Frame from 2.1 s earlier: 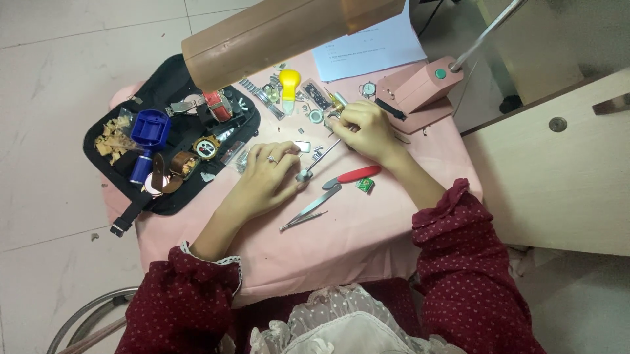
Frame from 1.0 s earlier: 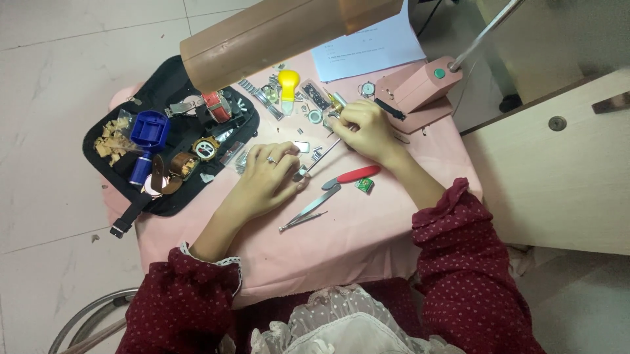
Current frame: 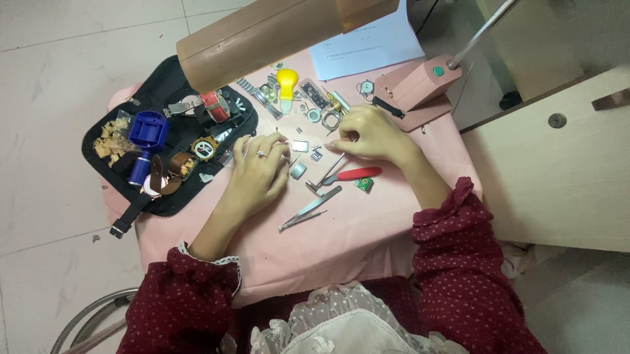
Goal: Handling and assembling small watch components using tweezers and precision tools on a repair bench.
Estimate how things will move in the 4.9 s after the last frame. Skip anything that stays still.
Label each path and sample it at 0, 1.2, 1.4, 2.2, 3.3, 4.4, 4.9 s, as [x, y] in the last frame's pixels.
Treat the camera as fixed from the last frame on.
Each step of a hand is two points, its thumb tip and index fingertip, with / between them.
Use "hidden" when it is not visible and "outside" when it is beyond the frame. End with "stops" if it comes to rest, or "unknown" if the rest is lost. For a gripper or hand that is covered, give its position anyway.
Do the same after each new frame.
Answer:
small metal watchmaker's hammer: [329, 171] [316, 185] stops
thin silver precision screwdriver: hidden hidden [314, 115] [313, 156] [316, 155] [292, 153] [299, 140]
tiny watch movement: [316, 155] [316, 155] [316, 155] hidden hidden hidden [289, 158]
left hand: [285, 167]/[286, 157] [292, 161]/[290, 160] [284, 159]/[284, 150] [298, 166]/[294, 153] [304, 165]/[300, 155] [295, 171]/[290, 155] [294, 163]/[293, 158]
right hand: [329, 145]/[351, 142] [296, 158]/[286, 142] [313, 135]/[311, 119] [314, 158]/[308, 149] [314, 162]/[310, 149] [282, 156]/[288, 151] [294, 144]/[298, 139]

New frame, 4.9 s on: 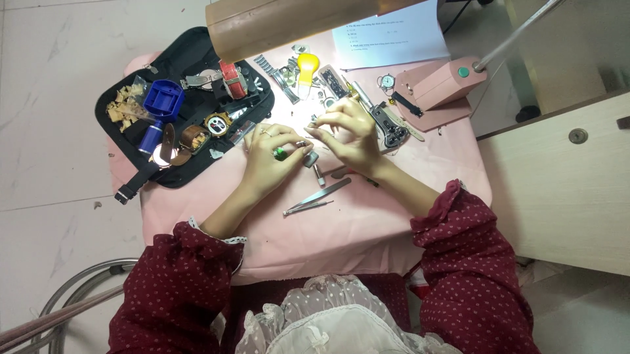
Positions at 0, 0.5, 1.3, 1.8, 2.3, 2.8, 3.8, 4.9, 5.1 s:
thin silver precision screwdriver: [315, 125] [322, 131] [317, 141] [315, 142] [316, 145] [315, 144] [315, 147] [318, 141] [318, 141]
right hand: [310, 129]/[314, 124] [315, 131]/[317, 129] [311, 141]/[308, 138] [312, 142]/[308, 140] [307, 146]/[306, 142] [304, 145]/[305, 143] [308, 149]/[309, 146] [311, 141]/[311, 140] [311, 142]/[311, 141]

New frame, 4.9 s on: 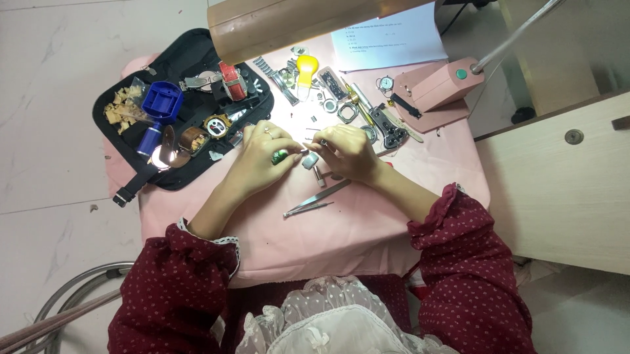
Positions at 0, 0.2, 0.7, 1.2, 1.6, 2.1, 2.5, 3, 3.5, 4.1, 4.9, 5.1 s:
thin silver precision screwdriver: [318, 144] [318, 144] [318, 145] [316, 150] [314, 153] [314, 154] [315, 154] [313, 156] [314, 156] [309, 159] [318, 154] [318, 154]
right hand: [311, 143]/[312, 143] [312, 145]/[311, 143] [309, 146]/[309, 143] [306, 150]/[306, 147] [306, 155]/[307, 152] [308, 154]/[309, 154] [308, 155]/[310, 154] [304, 157]/[306, 156] [305, 155]/[308, 155] [305, 161]/[301, 155] [310, 156]/[306, 152] [311, 156]/[306, 151]

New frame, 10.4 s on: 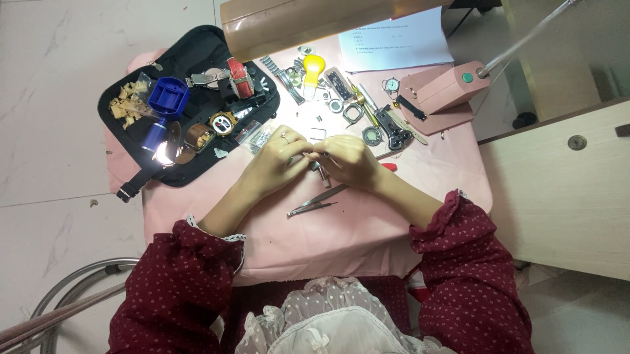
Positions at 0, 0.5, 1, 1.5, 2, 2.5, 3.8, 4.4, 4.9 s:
thin silver precision screwdriver: [322, 154] [321, 155] [321, 154] [315, 168] [320, 157] [325, 150] [322, 154] [322, 161] [324, 159]
right hand: [312, 153]/[308, 151] [310, 155]/[306, 151] [310, 153]/[307, 151] [312, 168]/[306, 162] [310, 156]/[311, 156] [315, 150]/[311, 148] [314, 153]/[312, 153] [316, 164]/[312, 159] [313, 160]/[310, 158]

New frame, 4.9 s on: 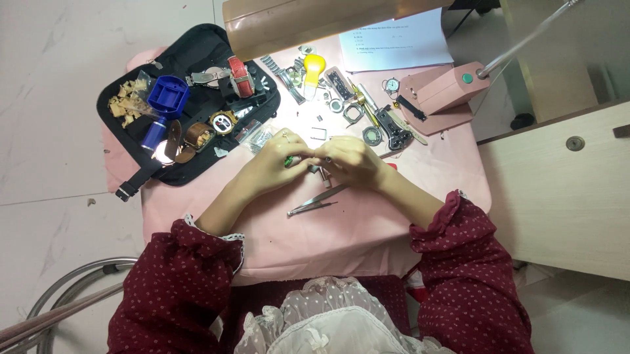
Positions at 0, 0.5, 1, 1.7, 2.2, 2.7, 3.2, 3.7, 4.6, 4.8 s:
thin silver precision screwdriver: [325, 159] [323, 160] [325, 162] [325, 157] [325, 159] [325, 156] [327, 157] [325, 151] [329, 146] [329, 147]
left hand: [311, 163]/[316, 157] [310, 163]/[315, 156] [309, 161]/[314, 154] [310, 161]/[315, 153] [310, 160]/[314, 153] [309, 162]/[315, 154] [309, 162]/[313, 153] [310, 162]/[314, 155] [309, 162]/[317, 144] [310, 158]/[322, 141]
right hand: [314, 161]/[311, 158] [314, 161]/[310, 158] [316, 163]/[313, 158] [318, 159]/[314, 155] [317, 161]/[313, 157] [314, 158]/[311, 156] [315, 157]/[313, 156] [314, 150]/[312, 149] stops

